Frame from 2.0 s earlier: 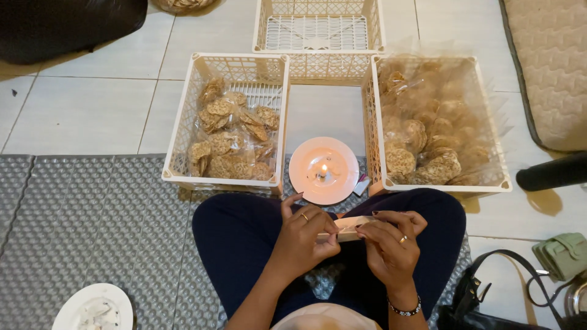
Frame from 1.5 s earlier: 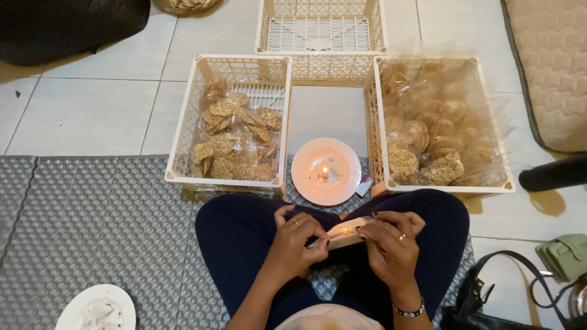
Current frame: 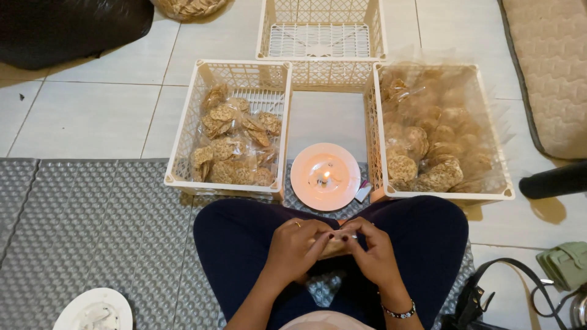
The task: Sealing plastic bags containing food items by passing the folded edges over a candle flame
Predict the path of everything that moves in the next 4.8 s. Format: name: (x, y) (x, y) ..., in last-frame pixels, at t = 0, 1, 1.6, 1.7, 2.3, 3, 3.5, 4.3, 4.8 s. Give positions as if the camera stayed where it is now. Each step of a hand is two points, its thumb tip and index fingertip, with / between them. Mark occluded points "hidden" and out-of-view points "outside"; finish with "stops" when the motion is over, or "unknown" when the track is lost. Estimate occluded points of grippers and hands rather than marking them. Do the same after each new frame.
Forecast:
clear plastic bag of round crackers: (335, 246) (336, 204) (335, 200) (335, 199) (333, 199) stops
left hand: (328, 234)/(329, 234) (325, 184)/(325, 185) (324, 184)/(325, 183) (323, 184)/(325, 184) (319, 184)/(321, 184) stops
right hand: (345, 234)/(344, 234) (337, 175)/(334, 177) (336, 172)/(334, 173) (334, 172)/(333, 173) (330, 172)/(331, 173) (327, 173)/(328, 173) (325, 174)/(326, 174) (328, 171)/(328, 171) (329, 169)/(329, 170)

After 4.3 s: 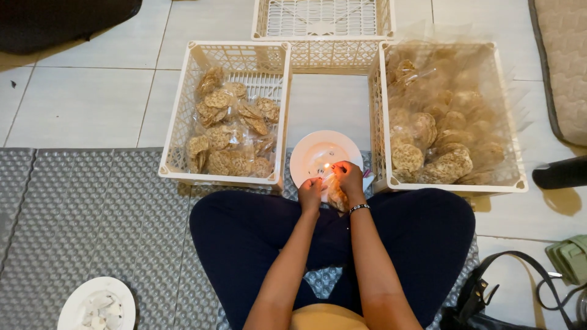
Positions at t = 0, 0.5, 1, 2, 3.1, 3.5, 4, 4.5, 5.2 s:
right hand: (333, 165)/(333, 165) (335, 163)/(334, 164) (336, 164)/(335, 164) (339, 163)/(339, 164) (343, 162)/(341, 163) (340, 163)/(340, 164) (338, 163)/(337, 164) (335, 164)/(334, 164) (347, 171)/(345, 171)

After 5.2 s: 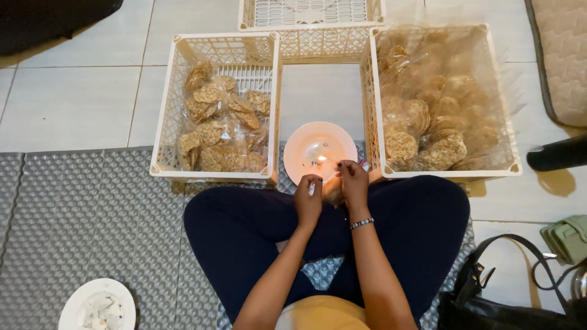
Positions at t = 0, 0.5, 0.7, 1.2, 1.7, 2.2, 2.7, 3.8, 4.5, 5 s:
clear plastic bag of round crackers: (333, 190) (338, 210) (334, 242) (334, 257) (332, 243) (331, 237) (326, 237) (327, 237) (325, 229) (330, 231)
left hand: (319, 179)/(319, 179) (321, 216)/(323, 217) (312, 230)/(318, 233) (318, 245)/(321, 249) (315, 244)/(318, 246) (314, 241)/(315, 246) (314, 242)/(315, 247) (307, 237)/(310, 241) (304, 231)/(307, 236) (313, 231)/(313, 236)
right hand: (340, 163)/(338, 163) (369, 219)/(369, 189) (352, 237)/(352, 210) (327, 252)/(335, 247) (336, 255)/(348, 223) (376, 212)/(393, 188) (338, 254)/(337, 239) (411, 201)/(397, 182) (358, 256)/(405, 182) (355, 261)/(378, 173)

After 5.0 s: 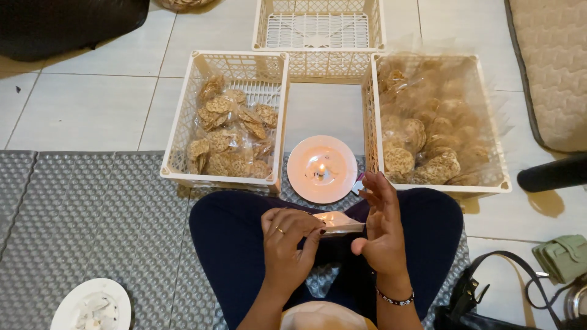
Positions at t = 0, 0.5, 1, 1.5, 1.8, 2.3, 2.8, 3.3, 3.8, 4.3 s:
left hand: (320, 224)/(320, 229) (322, 225)/(322, 228) (319, 223)/(319, 226) (314, 217)/(316, 219) (312, 217)/(309, 205) (323, 216)/(323, 214) (332, 210)/(322, 211) (330, 209)/(325, 210) (333, 216)/(323, 217) (330, 221)/(326, 225)
right hand: (358, 252)/(380, 176) (339, 223)/(336, 223) (340, 229)/(340, 203) (358, 216)/(345, 187) (345, 208)/(341, 208) (329, 218)/(325, 218) (335, 212)/(331, 211) (333, 211)/(331, 206) (341, 210)/(339, 213) (350, 209)/(346, 214)

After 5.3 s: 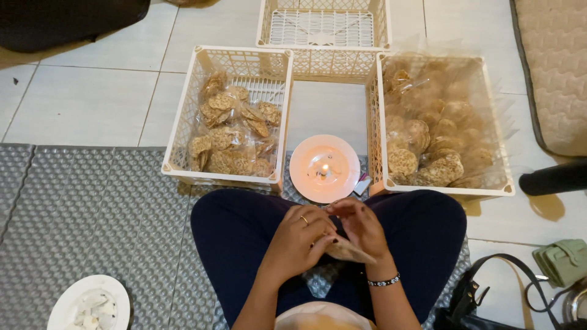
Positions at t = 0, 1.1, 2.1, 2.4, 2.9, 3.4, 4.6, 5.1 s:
clear plastic bag of round crackers: (347, 249) (342, 217) (341, 216) (340, 220) (325, 240) (327, 209) (342, 191) (338, 190)
left hand: (334, 236)/(331, 235) (330, 209)/(329, 206) (320, 211)/(322, 209) (339, 212)/(336, 208) (328, 208)/(325, 206) (328, 183)/(328, 182) (323, 178)/(322, 177) (319, 176)/(318, 178)
right hand: (358, 205)/(337, 206) (358, 192)/(355, 189) (362, 195)/(359, 193) (346, 199)/(344, 198) (340, 201)/(340, 201) (341, 175)/(338, 175) (338, 169)/(339, 158) (332, 164)/(333, 161)

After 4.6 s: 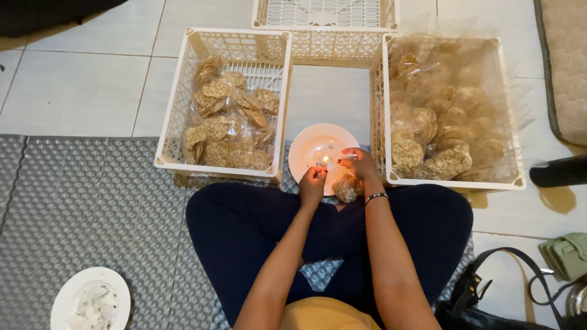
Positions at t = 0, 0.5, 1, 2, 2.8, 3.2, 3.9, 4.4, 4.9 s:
left hand: (325, 170)/(324, 169) (321, 168)/(321, 170) (320, 167)/(319, 169) (318, 167)/(317, 167) (318, 166)/(317, 167) (317, 167)/(316, 168) (315, 168)/(313, 169) stops
right hand: (341, 161)/(343, 150) (335, 155)/(336, 152) (336, 155)/(338, 153) (334, 153)/(335, 151) stops

